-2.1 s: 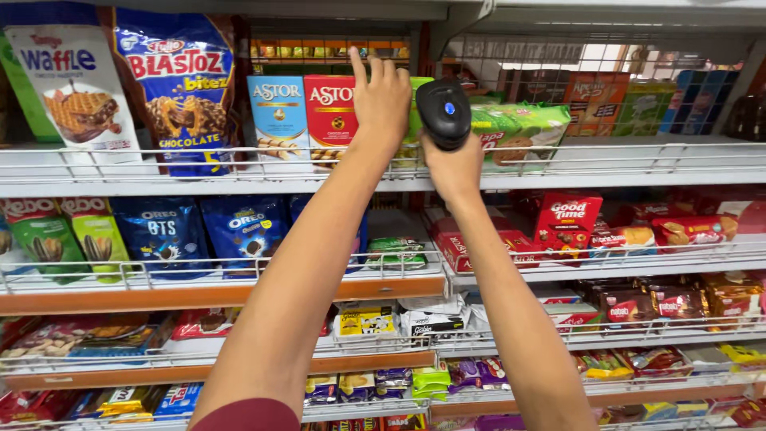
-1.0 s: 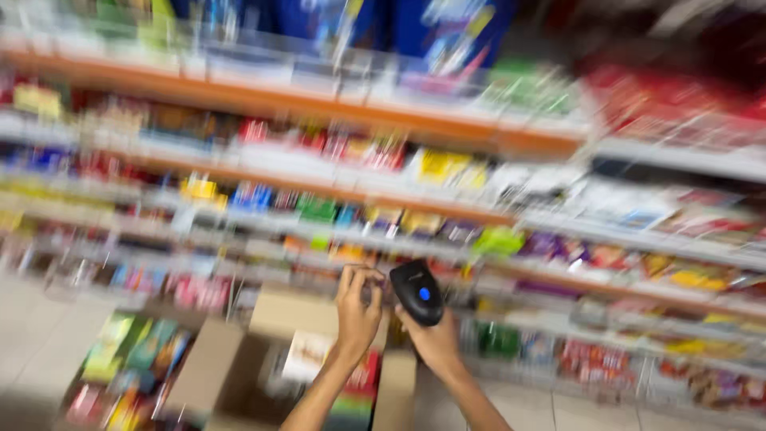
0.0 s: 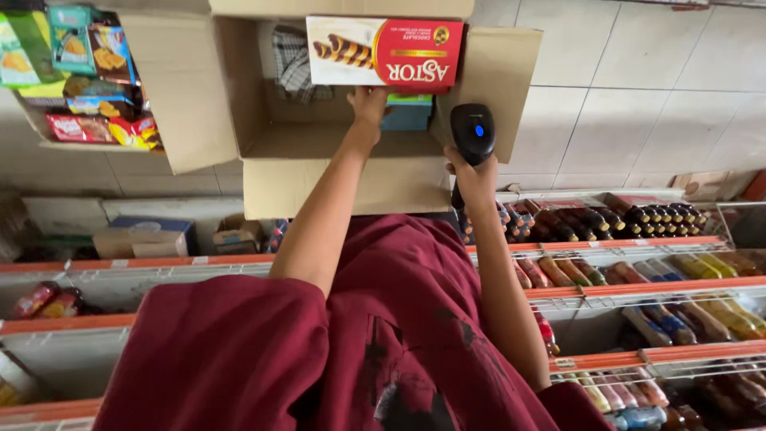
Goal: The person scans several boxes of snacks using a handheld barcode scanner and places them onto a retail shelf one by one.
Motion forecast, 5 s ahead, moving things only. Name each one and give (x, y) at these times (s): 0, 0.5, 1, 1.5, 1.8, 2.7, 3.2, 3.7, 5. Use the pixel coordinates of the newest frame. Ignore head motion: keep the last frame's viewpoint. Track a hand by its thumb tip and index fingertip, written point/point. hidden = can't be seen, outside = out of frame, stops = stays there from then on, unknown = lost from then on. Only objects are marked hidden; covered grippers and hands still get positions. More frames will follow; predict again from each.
black handheld barcode scanner: (473, 135) (475, 130) (479, 131) (477, 129) (471, 125) (377, 189) (403, 167) outside hidden
small red Astor box: (411, 86) (411, 89) (411, 91) (404, 106) (402, 139) (327, 50) (336, 47) outside hidden
left hand: (396, 86)/(372, 71) (383, 81)/(366, 74) (375, 91)/(353, 73) (382, 104)/(352, 95) (375, 152)/(361, 125) (283, 59)/(351, 47) (311, 77)/(353, 36) (443, 68)/outside unknown
right hand: (447, 149)/(450, 151) (453, 146)/(455, 147) (456, 148)/(458, 147) (454, 146)/(457, 148) (449, 140)/(454, 136) (361, 215)/(367, 211) (360, 193)/(372, 183) (421, 45)/(477, 9) unknown

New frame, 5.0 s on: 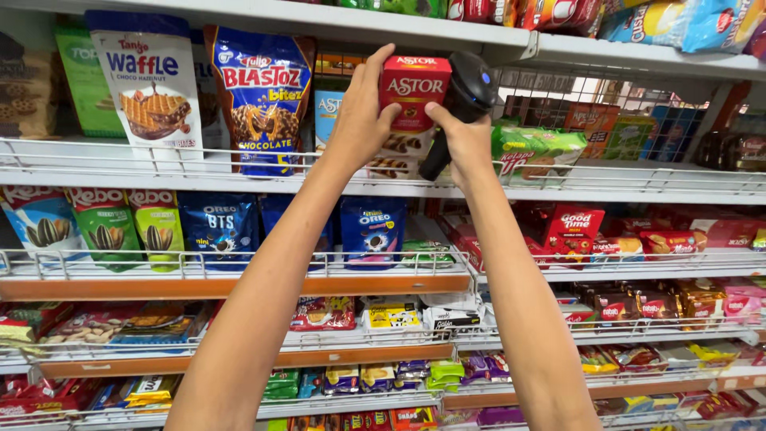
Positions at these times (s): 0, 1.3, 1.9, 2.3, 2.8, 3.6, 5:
black handheld barcode scanner: (467, 95) (437, 116) (454, 121) (460, 139) (340, 393) outside outside
small red Astor box: (410, 105) (389, 132) (395, 134) (395, 130) (395, 130) hidden hidden
left hand: (397, 109)/(387, 47) (380, 147)/(365, 80) (380, 137)/(380, 87) (371, 149)/(364, 94) (322, 413)/(300, 388) outside outside
right hand: (429, 108)/(439, 96) (411, 126)/(414, 125) (429, 131)/(431, 131) (428, 156)/(432, 156) (335, 391)/(338, 385) outside outside

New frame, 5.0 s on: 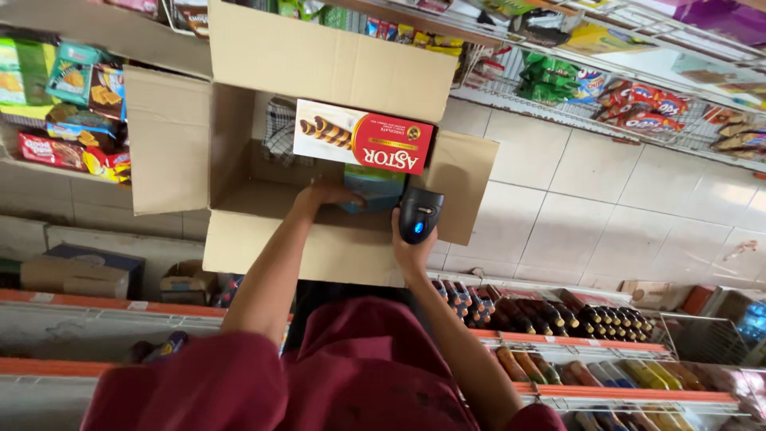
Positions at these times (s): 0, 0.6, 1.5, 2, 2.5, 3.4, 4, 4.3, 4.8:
black handheld barcode scanner: (418, 215) (424, 190) (384, 202) (356, 229) (335, 178) (406, 196) hidden hidden hidden
light blue Astor box: (372, 192) (328, 208) (317, 148) (306, 135) (263, 177) (339, 167) hidden hidden hidden
left hand: (361, 206)/(353, 184) (312, 237)/(301, 183) (320, 173)/(320, 130) (308, 157)/(309, 123) (260, 167)/(250, 123) (340, 166)/(349, 123) unknown
right hand: (396, 209)/(408, 207) (402, 200)/(413, 192) (359, 211)/(363, 209) (335, 251)/(348, 245) (306, 200)/(318, 180) (357, 204)/(384, 188) unknown

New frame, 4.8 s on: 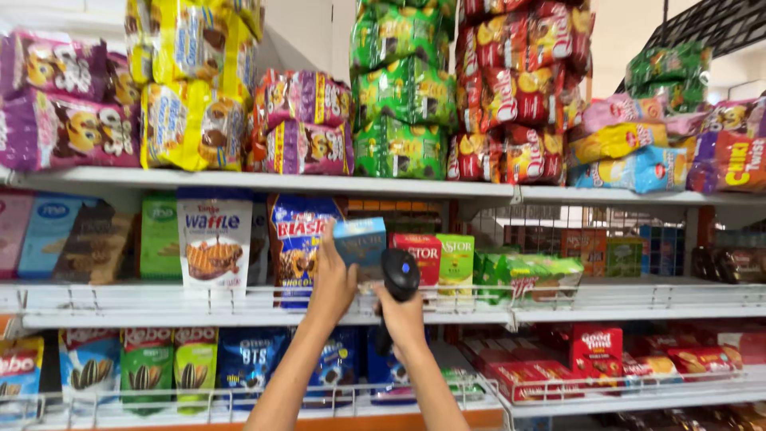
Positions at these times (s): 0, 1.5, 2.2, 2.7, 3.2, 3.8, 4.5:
black handheld barcode scanner: (399, 278) (423, 280) outside outside outside outside outside
light blue Astor box: (361, 249) (370, 267) hidden hidden hidden hidden hidden
left hand: (356, 264)/(328, 220) (352, 272)/(352, 231) outside outside outside outside outside
right hand: (375, 287)/(377, 289) (401, 294)/(414, 284) outside outside outside outside outside

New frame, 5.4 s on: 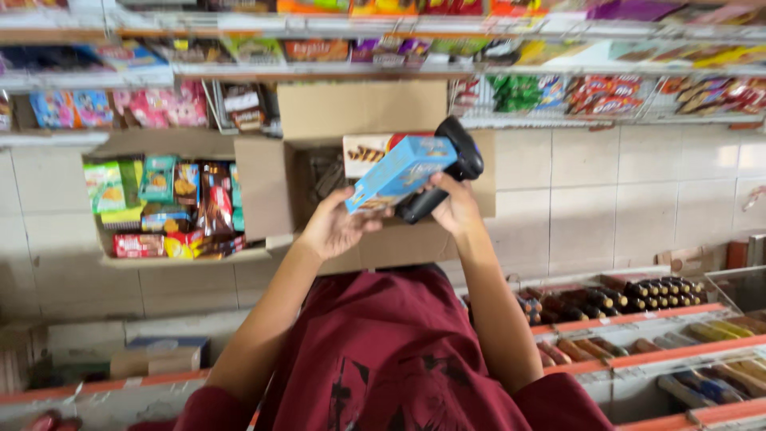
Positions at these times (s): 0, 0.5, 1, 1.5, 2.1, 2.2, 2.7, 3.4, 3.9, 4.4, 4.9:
black handheld barcode scanner: (456, 157) (569, 54) hidden hidden hidden hidden hidden outside (442, 191) (458, 207) (444, 206)
light blue Astor box: (400, 175) (479, 63) hidden hidden hidden hidden hidden hidden hidden hidden hidden
left hand: (352, 189)/(385, 195) (485, 86)/(475, 20) unknown
right hand: (434, 176)/(436, 164) (507, 83)/(539, 27) unknown

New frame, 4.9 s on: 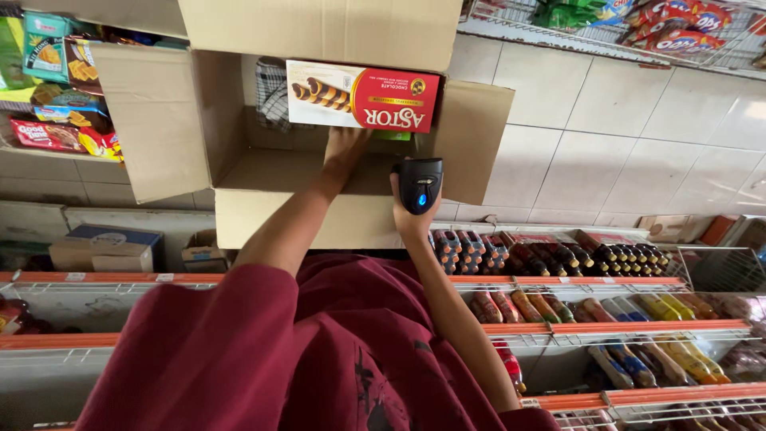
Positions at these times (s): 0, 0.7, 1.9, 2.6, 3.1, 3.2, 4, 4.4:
black handheld barcode scanner: (419, 186) (428, 175) (354, 255) (473, 194) (591, 198) (622, 200) hidden hidden
green Astor box: (388, 134) (367, 152) (322, 122) (437, 179) (503, 173) (538, 165) hidden hidden
left hand: (363, 139)/(369, 117) (359, 167)/(361, 136) (311, 157)/(302, 131) (401, 191)/(415, 141) (476, 183)/(488, 110) (510, 175)/(518, 100) unknown
right hand: (393, 176)/(413, 163) (400, 170)/(414, 168) (332, 268)/(337, 270) (471, 182)/(451, 149) (546, 222)/(547, 185) (570, 224)/(571, 178) unknown

